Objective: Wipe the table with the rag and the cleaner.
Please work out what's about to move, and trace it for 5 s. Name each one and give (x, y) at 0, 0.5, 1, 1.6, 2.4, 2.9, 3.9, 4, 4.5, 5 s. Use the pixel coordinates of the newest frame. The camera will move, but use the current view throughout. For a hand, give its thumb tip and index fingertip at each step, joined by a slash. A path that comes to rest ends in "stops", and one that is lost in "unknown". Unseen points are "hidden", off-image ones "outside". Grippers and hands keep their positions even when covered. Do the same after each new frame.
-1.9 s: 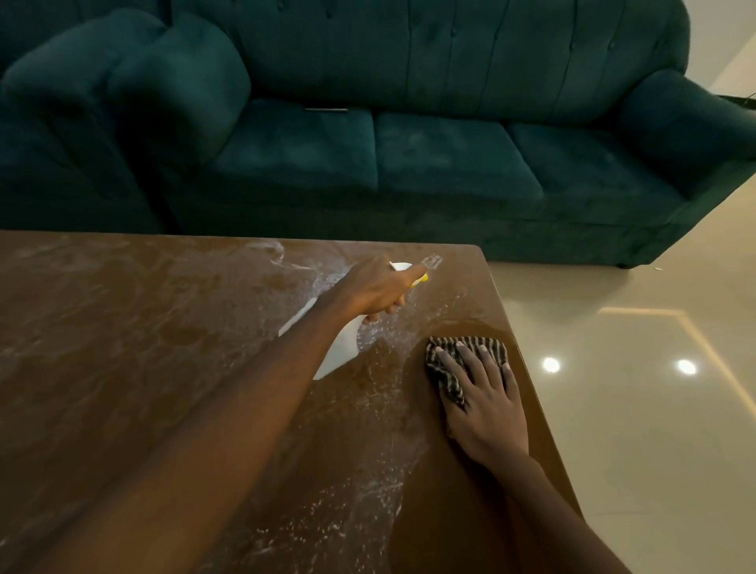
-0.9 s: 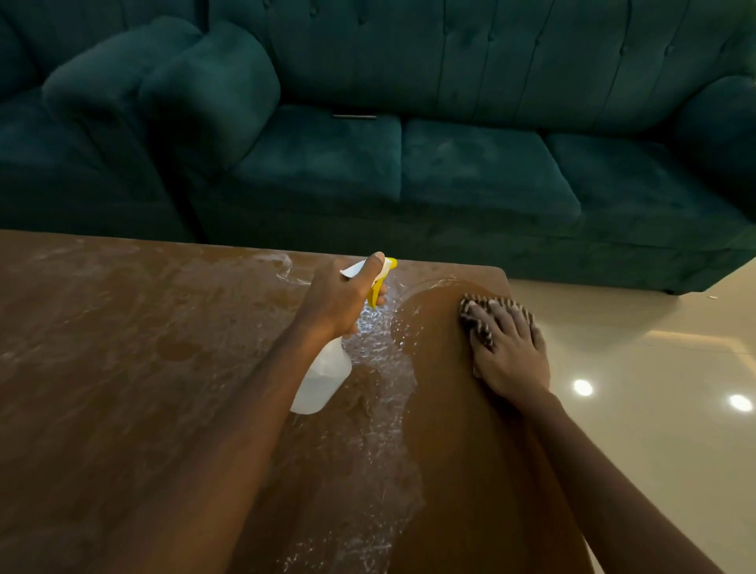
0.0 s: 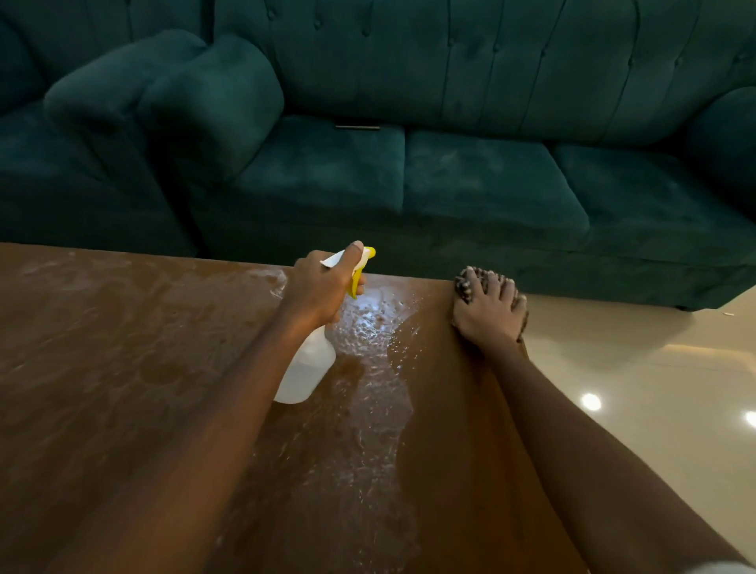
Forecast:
white spray bottle with yellow trigger: (314, 334) (309, 334) (307, 332) (299, 337) (186, 332) (176, 333) (185, 348) (188, 351) (196, 414) (143, 421)
dark striped rag: (488, 296) (492, 316) (425, 305) (447, 316) (402, 288) (392, 311) (399, 322) (406, 331) (438, 385) (437, 383)
left hand: (354, 241)/(360, 274) (339, 237)/(352, 277) (337, 237)/(342, 273) (351, 248)/(354, 288) (207, 233)/(217, 261) (189, 229)/(211, 267) (248, 267)/(242, 297) (263, 273)/(266, 304) (303, 366)/(282, 393) (202, 317)/(214, 350)
right hand: (457, 296)/(472, 270) (469, 326)/(472, 297) (401, 318)/(400, 288) (417, 323)/(426, 292) (366, 282)/(381, 259) (368, 321)/(377, 291) (371, 329)/(378, 300) (379, 339)/(386, 307) (411, 391)/(419, 353) (395, 382)/(416, 348)

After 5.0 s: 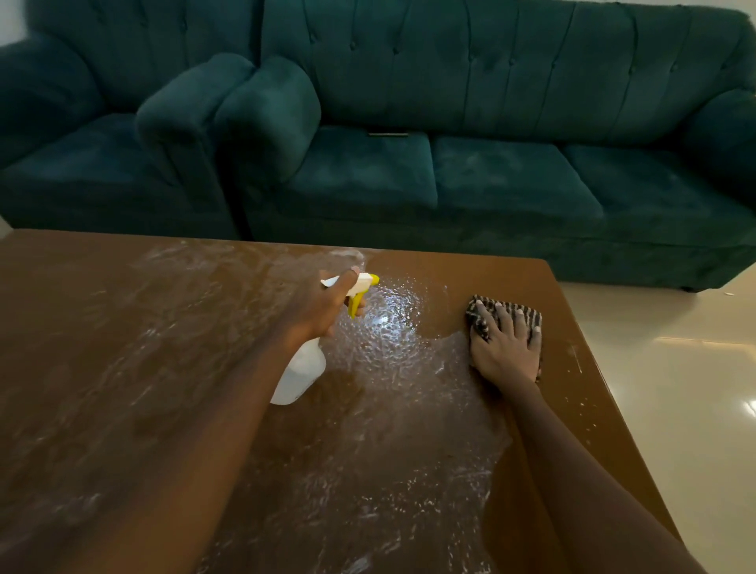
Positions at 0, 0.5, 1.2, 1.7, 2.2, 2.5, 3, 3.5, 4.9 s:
white spray bottle with yellow trigger: (310, 342) (299, 341) (292, 337) (292, 348) (284, 414) (293, 458) (279, 463) (283, 478) (158, 488)
dark striped rag: (504, 327) (451, 377) (444, 322) (446, 338) (512, 409) (533, 425) (420, 505) (434, 472) (442, 483)
left hand: (354, 264)/(349, 294) (327, 260)/(328, 282) (313, 247)/(314, 293) (295, 265)/(310, 296) (379, 341)/(367, 387) (410, 411)/(382, 436) (355, 372)/(360, 409) (322, 373)/(332, 416) (196, 374)/(230, 405)
right hand: (471, 326)/(483, 303) (435, 399)/(429, 359) (425, 336)/(423, 310) (431, 355)/(421, 322) (488, 417)/(493, 380) (503, 429)/(513, 392) (398, 559)/(386, 489) (402, 509)/(396, 446) (407, 510)/(419, 449)

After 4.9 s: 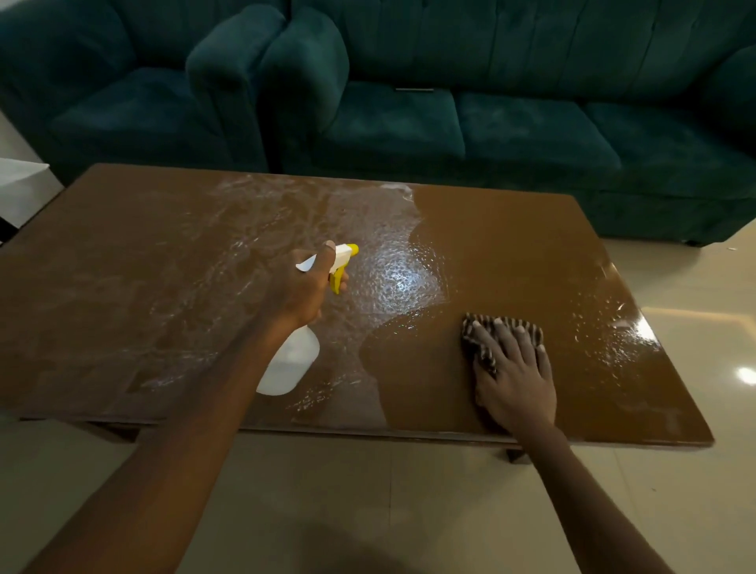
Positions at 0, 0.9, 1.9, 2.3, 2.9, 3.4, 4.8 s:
white spray bottle with yellow trigger: (299, 328) (313, 299) (292, 271) (301, 245) (286, 242) (290, 241) (298, 194)
dark striped rag: (503, 344) (481, 273) (432, 262) (436, 254) (397, 216) (424, 220) (380, 206)
left hand: (330, 238)/(341, 276) (363, 226)/(361, 254) (333, 197)/(335, 229) (361, 189)/(350, 216) (303, 169)/(316, 204) (310, 169)/(315, 202) (307, 127)/(310, 152)
right hand: (477, 361)/(480, 326) (452, 276)/(462, 252) (408, 266)/(415, 245) (414, 259)/(420, 238) (373, 219)/(378, 198) (407, 224)/(411, 207) (374, 220)/(367, 201)

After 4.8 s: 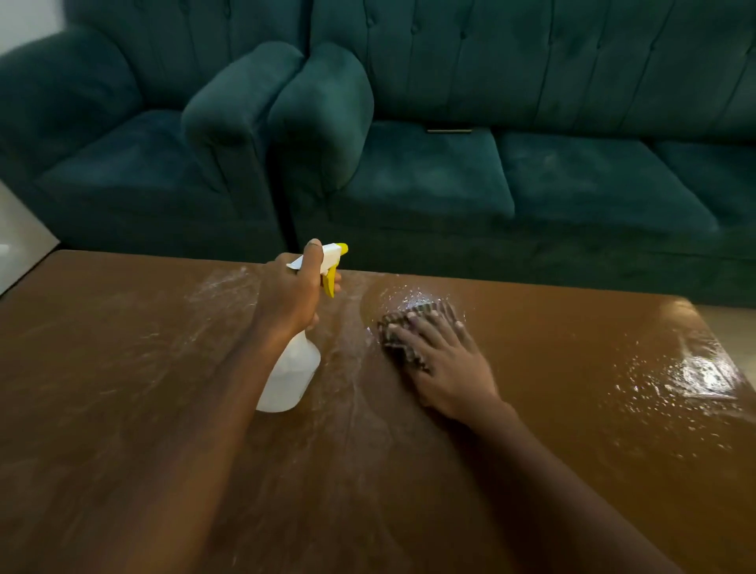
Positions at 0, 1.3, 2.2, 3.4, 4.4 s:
white spray bottle with yellow trigger: (297, 336) (163, 337) (136, 338) (126, 530) (64, 512)
dark striped rag: (417, 334) (342, 288) (274, 311) (449, 449) (366, 407)
left hand: (313, 238)/(317, 269) (187, 243)/(195, 266) (150, 235)/(169, 272) (237, 413)/(232, 462) (56, 387)/(123, 408)
right hand: (409, 360)/(398, 321) (307, 289)/(320, 261) (261, 333)/(255, 302) (411, 456)/(427, 405) (323, 412)/(349, 364)

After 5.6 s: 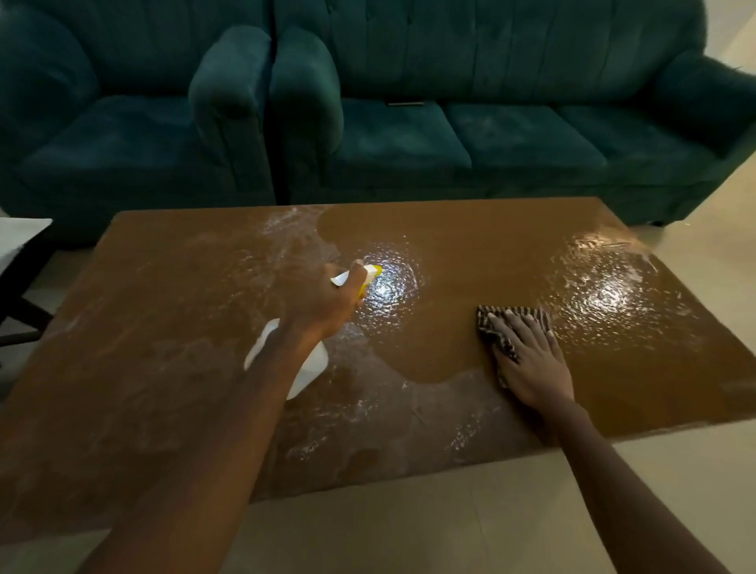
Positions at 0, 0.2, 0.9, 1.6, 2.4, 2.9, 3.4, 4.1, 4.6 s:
white spray bottle with yellow trigger: (305, 336) (333, 379) (339, 478) (305, 460) (199, 525) (165, 489) (157, 460) (182, 389) (170, 372)
dark striped rag: (515, 335) (532, 358) (547, 384) (523, 392) (417, 364) (418, 407) (325, 406) (392, 342) (291, 325)
left hand: (360, 260)/(365, 290) (405, 294)/(396, 324) (399, 366)/(400, 400) (341, 348)/(353, 376) (245, 391)/(261, 434) (178, 366)/(215, 390) (190, 335)/(218, 369) (255, 298)/(250, 329) (173, 272)/(209, 307)
right hand: (496, 346)/(497, 315) (513, 368)/(510, 334) (508, 387)/(517, 351) (485, 397)/(496, 358) (382, 373)/(388, 335) (399, 435)/(392, 383) (311, 448)/(299, 400) (366, 358)/(374, 319) (273, 355)/(264, 320)

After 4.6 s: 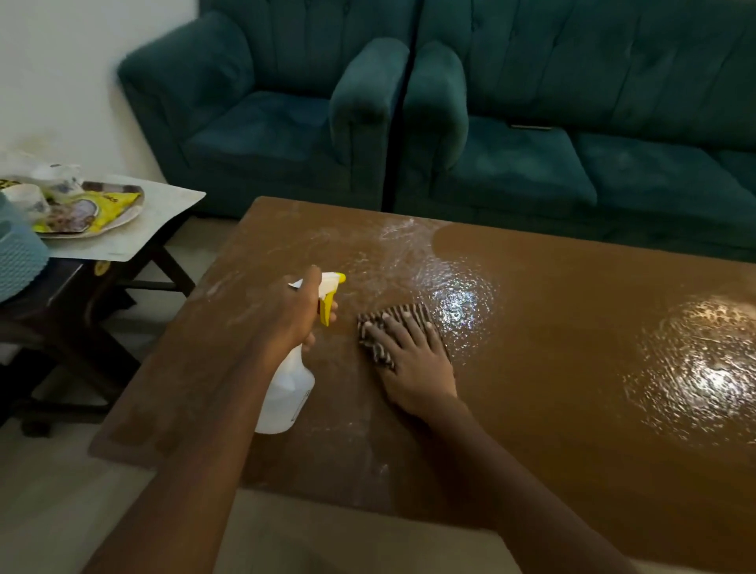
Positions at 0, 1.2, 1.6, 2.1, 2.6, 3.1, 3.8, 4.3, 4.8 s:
white spray bottle with yellow trigger: (294, 356) (343, 280) (332, 269) (320, 265) (346, 253) (331, 239) (327, 221) (323, 229) (320, 232)
dark striped rag: (397, 335) (470, 296) (480, 289) (400, 262) (464, 266) (479, 240) (451, 242) (400, 236) (419, 245)
left hand: (315, 266)/(336, 304) (399, 224)/(391, 251) (364, 203)/(358, 226) (335, 194)/(337, 221) (390, 192)/(377, 210) (356, 174)/(352, 197) (333, 157)/(345, 189) (327, 159)/(332, 201) (339, 167)/(349, 201)
right hand: (377, 361)/(371, 325) (450, 305)/(451, 279) (455, 289)/(467, 269) (379, 277)/(377, 253) (446, 274)/(449, 249) (452, 238)/(464, 220) (433, 249)/(435, 228) (383, 245)/(381, 225) (396, 249)/(404, 229)

